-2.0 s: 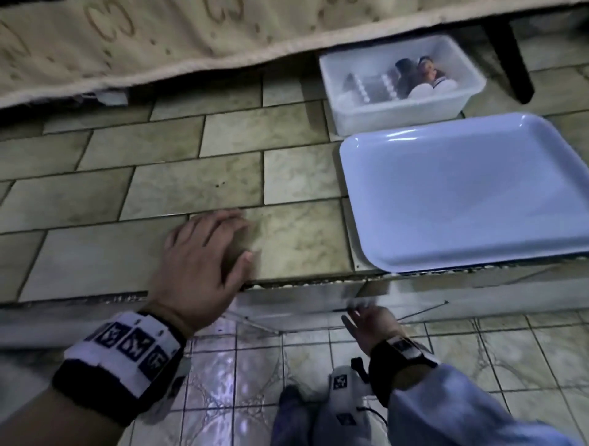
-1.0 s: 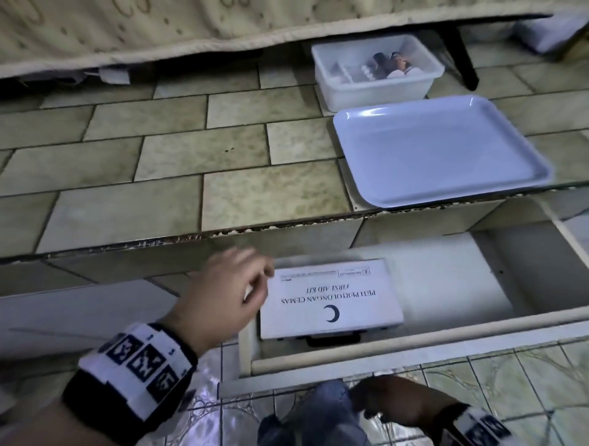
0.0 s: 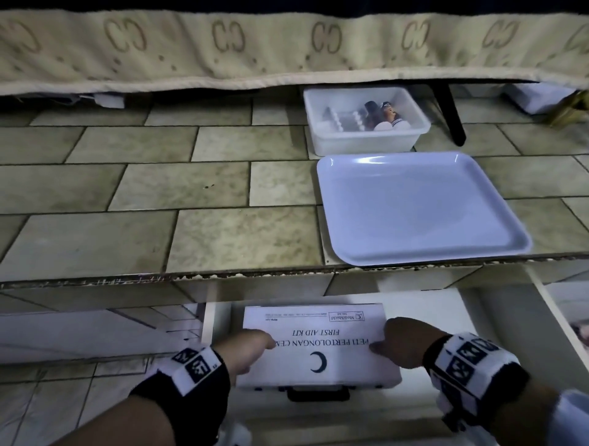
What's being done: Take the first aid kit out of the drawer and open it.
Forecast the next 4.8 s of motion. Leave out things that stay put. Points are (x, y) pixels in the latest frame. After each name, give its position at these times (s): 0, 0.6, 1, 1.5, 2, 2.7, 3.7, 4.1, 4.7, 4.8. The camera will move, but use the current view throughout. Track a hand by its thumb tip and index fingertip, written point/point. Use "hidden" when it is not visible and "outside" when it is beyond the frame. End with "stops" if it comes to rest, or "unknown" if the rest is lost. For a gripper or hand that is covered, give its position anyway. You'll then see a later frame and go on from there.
white wooden drawer: (396, 372) (396, 372) (396, 372) (396, 372) (383, 379) (379, 326) hidden hidden hidden hidden
white first aid kit case: (318, 348) (274, 396) (183, 256) (192, 174) (192, 174) (192, 174) (205, 126) (207, 108) (212, 89) (215, 89)
left hand: (271, 342)/(269, 340) (194, 412)/(184, 399) (14, 301)/(38, 292) (53, 241)/(52, 214) outside/(240, 415) (135, 241)/(138, 252) (139, 137)/(148, 159) (110, 123)/(112, 131) (124, 32)/(120, 40) (126, 33)/(117, 43)
right hand: (370, 340)/(390, 354) (343, 342)/(399, 346) (279, 211)/(325, 215) (275, 225)/(256, 219) outside/(420, 441) (304, 306)/(309, 301) (264, 131)/(267, 148) (291, 80)/(311, 86) (284, 36)/(305, 14) (281, 34)/(297, 28)

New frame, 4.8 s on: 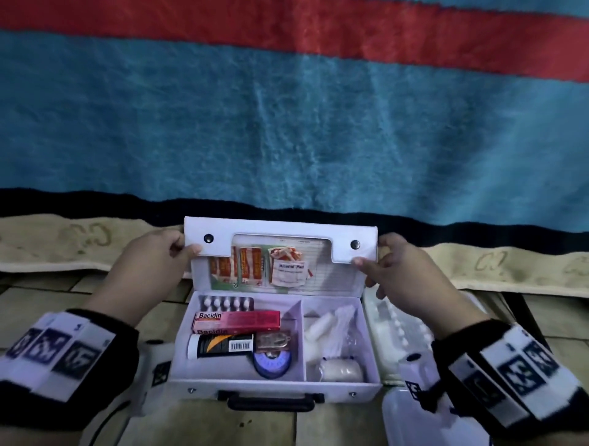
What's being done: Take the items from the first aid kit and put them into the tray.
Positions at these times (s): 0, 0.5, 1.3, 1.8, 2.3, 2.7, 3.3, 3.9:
clear plastic lid: (400, 329) (400, 329) (446, 318) (451, 287) outside (577, 340) (577, 340) hidden
white plastic tub of medicines: (400, 336) (400, 336) (400, 336) (439, 344) (447, 341) (463, 348) (447, 337) (435, 349)
left hand: (197, 244)/(186, 261) (201, 240)/(179, 249) (399, 348)/(392, 339) (402, 396)/(398, 383) (408, 370)/(425, 374) (407, 434)/(437, 398) (394, 398)/(416, 384) (369, 348)/(373, 310)
right hand: (351, 257)/(367, 249) (352, 260)/(376, 276) (389, 339)/(396, 314) (484, 291)/(466, 299) outside outside (513, 384)/(529, 402) (487, 426)/(488, 427)

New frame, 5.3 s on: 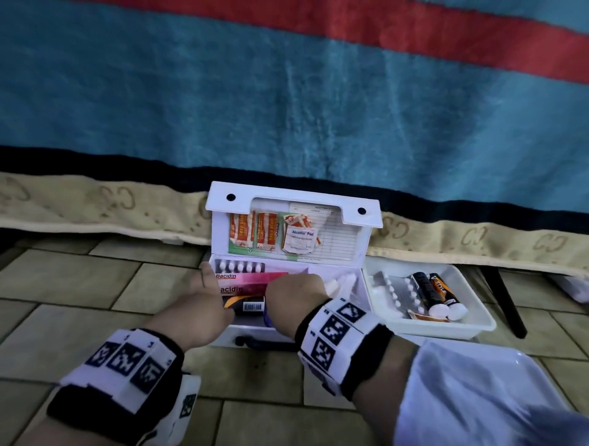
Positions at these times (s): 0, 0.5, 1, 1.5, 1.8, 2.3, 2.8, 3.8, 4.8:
blue tape roll: (269, 317) (344, 287) (400, 362) stops
small clear case of pins: (287, 302) (287, 302) (287, 302) (278, 310) (275, 313) (406, 281) (441, 363) hidden (440, 364)
black and orange tube: (244, 305) (244, 305) (244, 305) (244, 305) (244, 305) (244, 305) (244, 305) (243, 306) (415, 424)
right hand: (282, 297)/(280, 302) (355, 284)/(350, 290) (407, 378)/(405, 370) (290, 298)/(291, 297) (274, 303)/(288, 307) (418, 299)/(409, 283) (458, 371)/(444, 356) (268, 314)/(259, 317) (427, 441)/outside

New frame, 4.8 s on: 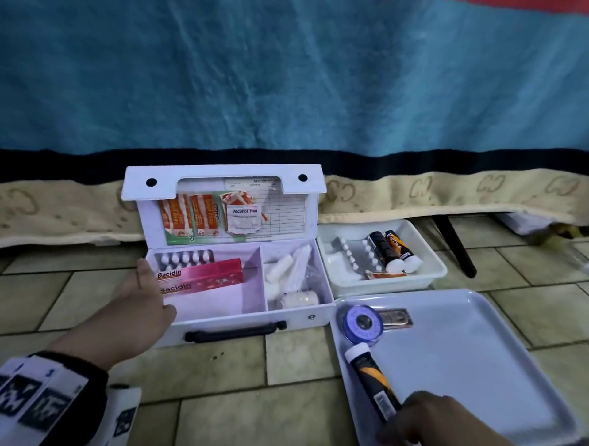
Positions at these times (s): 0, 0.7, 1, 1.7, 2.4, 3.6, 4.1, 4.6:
white first aid kit case: (235, 257) (239, 248) (237, 248) (231, 260) (237, 256) (237, 241) stops
pink Bacidin box: (200, 277) (195, 279) (199, 281) (474, 322) hidden hidden hidden hidden
silver pill blister pack: (185, 258) (185, 258) (185, 258) (185, 258) (185, 258) (193, 295) (201, 306) hidden
right hand: (385, 396)/outside (224, 292)/(225, 285) (228, 302)/(234, 293) (494, 366)/(472, 356) (308, 289)/(294, 264) (208, 295)/(196, 280) (210, 303)/(210, 295) (211, 298)/(206, 291)

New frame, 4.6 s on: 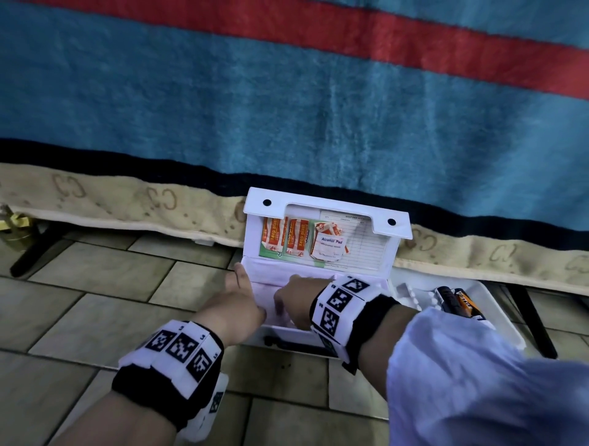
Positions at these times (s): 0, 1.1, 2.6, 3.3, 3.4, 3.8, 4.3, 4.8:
white first aid kit case: (318, 269) (318, 282) (317, 278) stops
silver pill blister pack: hidden (519, 438) hidden hidden hidden (508, 407) stops
wrapped bandage roll: (369, 334) (369, 334) (369, 334) (368, 329) (381, 311) (563, 372) (548, 401) (555, 397)
left hand: (256, 305)/(233, 260) (333, 333)/(331, 344) stops
right hand: (290, 311)/(283, 304) (521, 421)/outside (400, 327)/(383, 314) (365, 314)/(365, 316) (376, 297)/(386, 299) (561, 343)/(576, 353) (534, 373)/(551, 379) (366, 320)/(364, 308)

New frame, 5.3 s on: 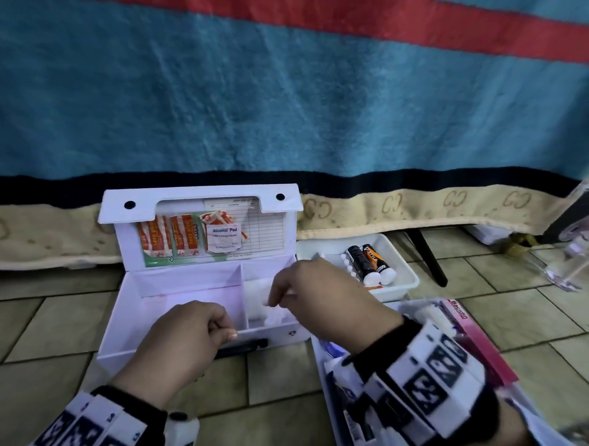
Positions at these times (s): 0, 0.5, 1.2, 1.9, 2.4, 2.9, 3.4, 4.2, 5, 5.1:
small white gauze roll: (347, 305) (425, 319) hidden hidden (425, 325) stops
clear bag of cotton swabs: (287, 293) (287, 293) (287, 293) (279, 307) (362, 243) (435, 326) hidden hidden (410, 333) (410, 333)
square white gauze pad: (258, 302) (258, 302) (258, 302) (258, 302) (258, 302) (258, 302) (258, 302) (278, 274) (386, 384) (383, 387)
right hand: (282, 291)/(265, 298) (430, 330)/(435, 322) (330, 280)/(334, 282) (287, 295)/(277, 295) (355, 253)/(360, 214) (434, 327)/(438, 321) (348, 298)/(344, 283) (283, 283)/(280, 279) (412, 430)/(388, 410) (413, 441)/(388, 416)

